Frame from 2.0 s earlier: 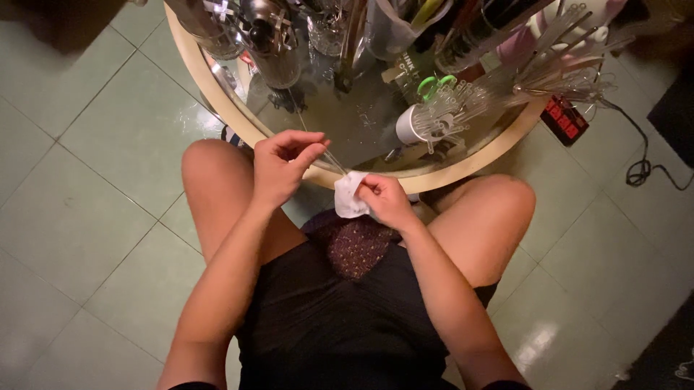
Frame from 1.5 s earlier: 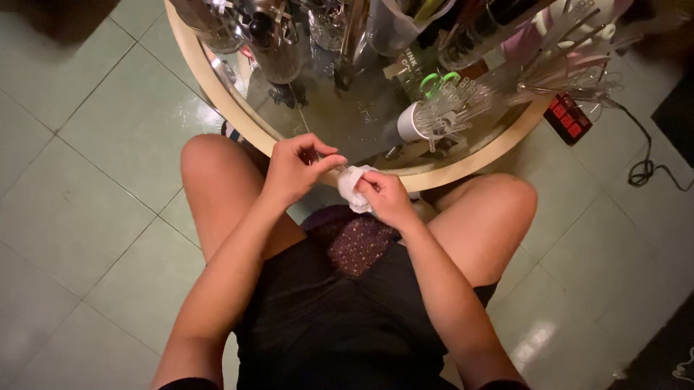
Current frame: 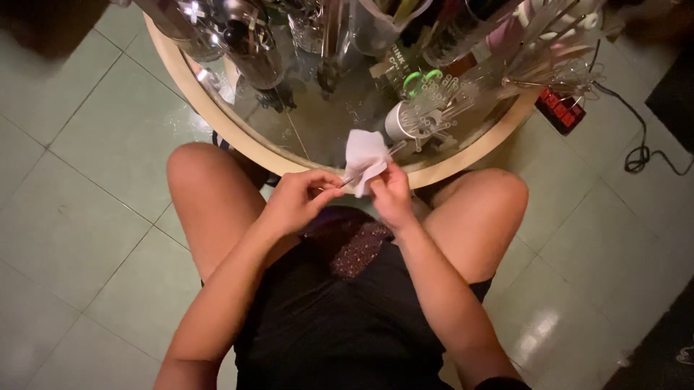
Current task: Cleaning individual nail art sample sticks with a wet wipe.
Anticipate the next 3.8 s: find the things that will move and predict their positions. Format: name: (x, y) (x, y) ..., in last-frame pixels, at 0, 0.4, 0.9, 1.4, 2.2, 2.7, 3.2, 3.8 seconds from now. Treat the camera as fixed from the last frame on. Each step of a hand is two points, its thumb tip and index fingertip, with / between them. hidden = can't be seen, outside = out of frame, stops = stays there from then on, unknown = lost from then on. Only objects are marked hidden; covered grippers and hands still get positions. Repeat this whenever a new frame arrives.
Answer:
white wet wipe: (365, 158) (393, 157) (399, 151) (384, 159) (397, 148) (375, 161) (337, 199) (338, 197)
clear nail sample stick: (371, 166) (367, 172) (371, 177) (372, 175) (368, 171) (376, 170) (328, 173) (321, 167)
left hand: (338, 192)/(338, 181) (341, 194)/(339, 185) (345, 199)/(342, 190) (345, 199)/(340, 189) (341, 193)/(336, 185) (349, 193)/(339, 185) (313, 162)/(320, 142) (304, 157)/(299, 142)
right hand: (369, 172)/(364, 163) (390, 158)/(390, 145) (402, 156)/(400, 146) (382, 166)/(379, 160) (392, 159)/(393, 147) (374, 171)/(372, 165) (340, 190)/(329, 186) (341, 191)/(331, 189)

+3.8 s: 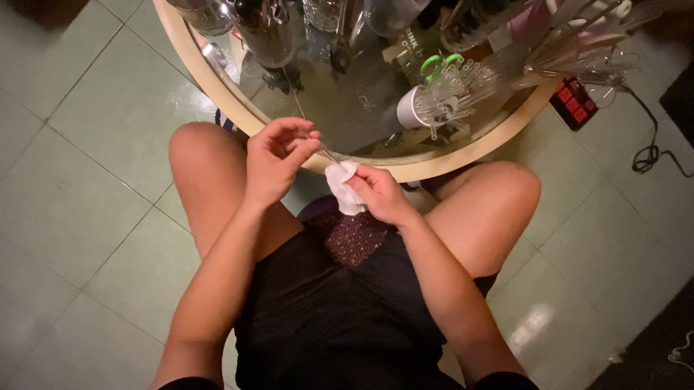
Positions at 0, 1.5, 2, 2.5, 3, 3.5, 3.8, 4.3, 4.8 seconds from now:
white wet wipe: (345, 186) (345, 176) (342, 179) (346, 182) (349, 173) (353, 173) (352, 172) (353, 177) (356, 170)
clear nail sample stick: (330, 155) (335, 160) (338, 162) (327, 153) (338, 158) (345, 164) (336, 156) (330, 149) (341, 157)
left hand: (313, 144)/(309, 127) (322, 148)/(317, 142) (319, 143)/(319, 134) (307, 134)/(303, 127) (321, 145)/(318, 140) (340, 167)/(338, 159) (326, 148)/(326, 141) (308, 135)/(307, 128) (331, 154)/(331, 146)
right hand: (348, 180)/(338, 178) (351, 176)/(348, 175) (349, 177)/(341, 174) (353, 176)/(344, 173) (354, 175)/(348, 172) (352, 176)/(348, 169) (354, 172)/(347, 166) stops

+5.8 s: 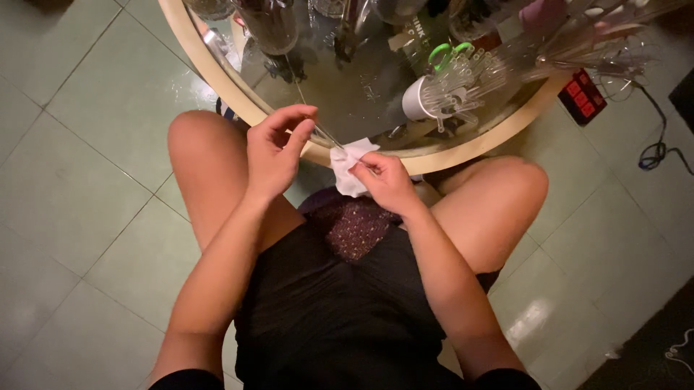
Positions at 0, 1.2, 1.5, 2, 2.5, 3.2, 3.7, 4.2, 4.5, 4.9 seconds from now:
white wet wipe: (349, 167) (346, 174) (352, 170) (360, 156) (358, 159) (357, 160) (351, 175) (348, 169) (352, 169) (354, 164)
clear nail sample stick: (330, 138) (332, 147) (341, 150) (332, 140) (338, 148) (345, 150) (325, 139) (318, 137) (326, 140) (339, 147)
left hand: (310, 124)/(312, 111) (320, 133)/(322, 122) (339, 147)/(343, 137) (313, 121)/(310, 107) (324, 135)/(329, 125) (342, 146)/(344, 137) (302, 119)/(301, 108) (293, 114)/(292, 104) (306, 121)/(304, 112) (328, 139)/(327, 131)

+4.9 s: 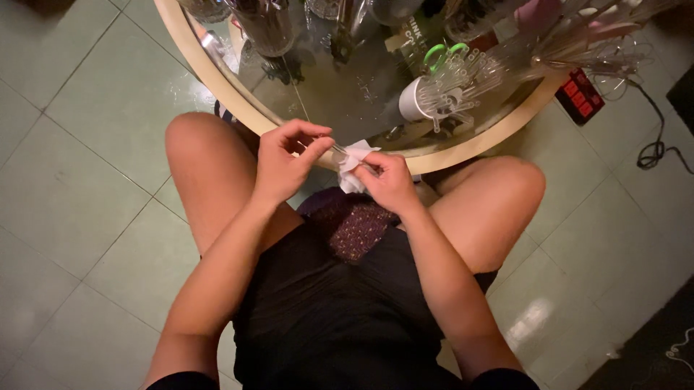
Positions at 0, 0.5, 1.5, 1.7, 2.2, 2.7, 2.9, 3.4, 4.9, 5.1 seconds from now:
white wet wipe: (354, 165) (347, 172) (348, 168) (349, 166) (343, 180) (350, 173) (356, 174) (373, 164) (363, 131) (362, 132)
clear nail sample stick: (338, 148) (338, 155) (339, 154) (339, 157) (319, 150) (339, 155) (338, 153) (349, 144) (358, 126) (346, 118)
left hand: (327, 141)/(326, 132) (339, 148)/(338, 140) (341, 152)/(333, 149) (340, 153)/(324, 158) (299, 121)/(290, 144) (324, 139)/(318, 146) (324, 133)/(317, 147) (338, 130)/(330, 143) (353, 119)/(340, 127) (337, 99)/(325, 111)
right hand: (353, 168)/(347, 158) (355, 165)/(346, 160) (350, 167)/(344, 158) (349, 169)/(343, 161) (345, 171)/(340, 167) (357, 170)/(350, 160) (361, 168)/(352, 163) (373, 155)/(366, 157) (364, 135)/(363, 132) (367, 133)/(367, 134)

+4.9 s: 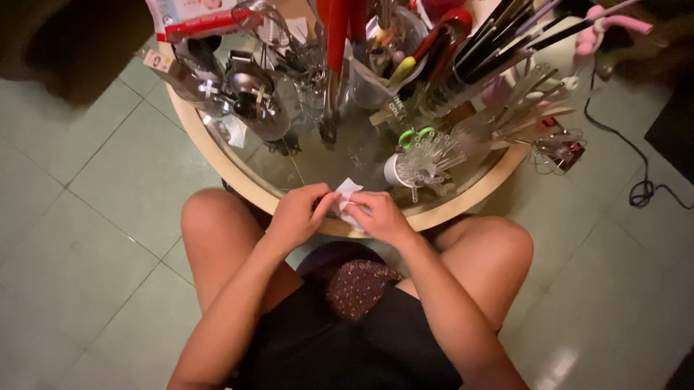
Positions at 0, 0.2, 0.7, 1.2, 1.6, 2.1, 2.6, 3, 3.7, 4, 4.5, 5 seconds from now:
white wet wipe: (347, 202) (346, 202) (348, 201) (346, 213) (349, 210) (347, 217) (343, 207) (347, 210) (345, 202) (343, 206) (344, 199) (338, 198)
clear nail sample stick: (342, 199) (330, 193) (337, 195) (315, 189) (342, 199) (320, 190) (317, 191) (327, 196) (333, 196) (319, 194) (336, 200) (314, 185)
left hand: (335, 196)/(325, 203) (320, 180)/(310, 191) (334, 193)/(326, 200) (289, 164)/(285, 179) (336, 193)/(323, 200) (300, 170)/(296, 187) (294, 171)/(293, 186) (310, 180)/(303, 193) (324, 185)/(316, 196) (302, 175)/(296, 190) (332, 194)/(323, 201) (297, 170)/(298, 170)

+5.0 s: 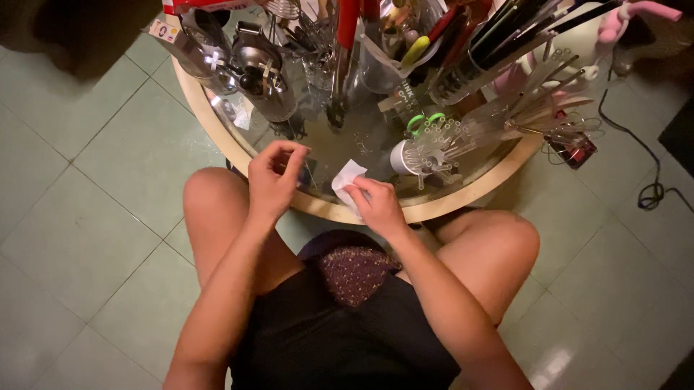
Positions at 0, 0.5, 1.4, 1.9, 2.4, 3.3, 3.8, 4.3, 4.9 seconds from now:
white wet wipe: (347, 184) (346, 200) (348, 196) (347, 199) (349, 198) (356, 179) (375, 177) (346, 207) (349, 201)
clear nail sample stick: (323, 170) (339, 174) (341, 178) (322, 169) (332, 173) (337, 193) (308, 196) (357, 152) (390, 154)
left hand: (307, 153)/(308, 154) (331, 168)/(336, 161) (336, 173)/(339, 163) (307, 148)/(305, 140) (320, 161)/(316, 155) (329, 182)/(322, 199) (271, 220)/(278, 227) (348, 180)/(342, 188) (379, 194)/(382, 186)
right hand: (349, 187)/(349, 186) (350, 189)/(342, 186) (352, 192)/(346, 188) (350, 194)/(343, 192) (352, 192)/(346, 187) (377, 164)/(366, 156) (388, 174)/(378, 170) (370, 207)/(351, 193) (367, 197)/(352, 180)

